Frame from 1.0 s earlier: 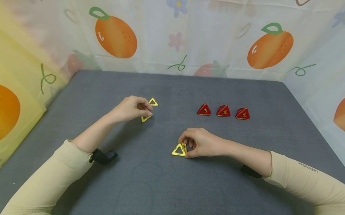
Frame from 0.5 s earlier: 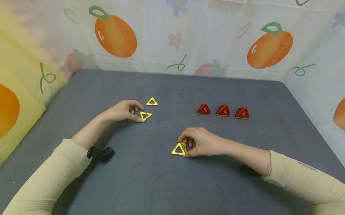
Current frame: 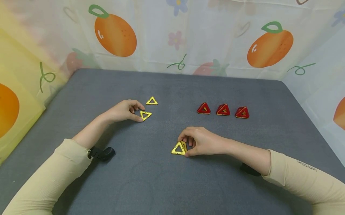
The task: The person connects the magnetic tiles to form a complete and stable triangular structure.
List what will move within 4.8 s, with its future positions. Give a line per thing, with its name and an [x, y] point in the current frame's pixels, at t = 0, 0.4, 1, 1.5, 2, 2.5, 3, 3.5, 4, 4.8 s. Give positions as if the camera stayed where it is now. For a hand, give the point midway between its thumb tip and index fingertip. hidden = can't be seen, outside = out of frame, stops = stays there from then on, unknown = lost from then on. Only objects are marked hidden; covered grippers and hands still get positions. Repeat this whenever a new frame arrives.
red and yellow triangular magnetic tile: [146, 115] [145, 115] [147, 115] [161, 125] [171, 141] [172, 144] [173, 145] [175, 145] stops
left hand: [141, 115] [141, 115] [143, 114] [157, 123] [165, 137] [167, 140] [170, 142] [173, 146] stops

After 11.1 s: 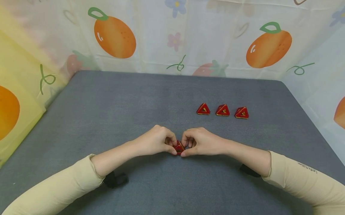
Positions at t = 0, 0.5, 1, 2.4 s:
red and yellow triangular magnetic tile: [179, 149] [179, 149] [179, 149] [183, 106]
magnetic tile pyramid assembly: [179, 149] [179, 149] [179, 149] [183, 105]
left hand: [173, 151] [172, 152] [172, 151] [177, 106]
right hand: [180, 151] [180, 152] [180, 153] [182, 106]

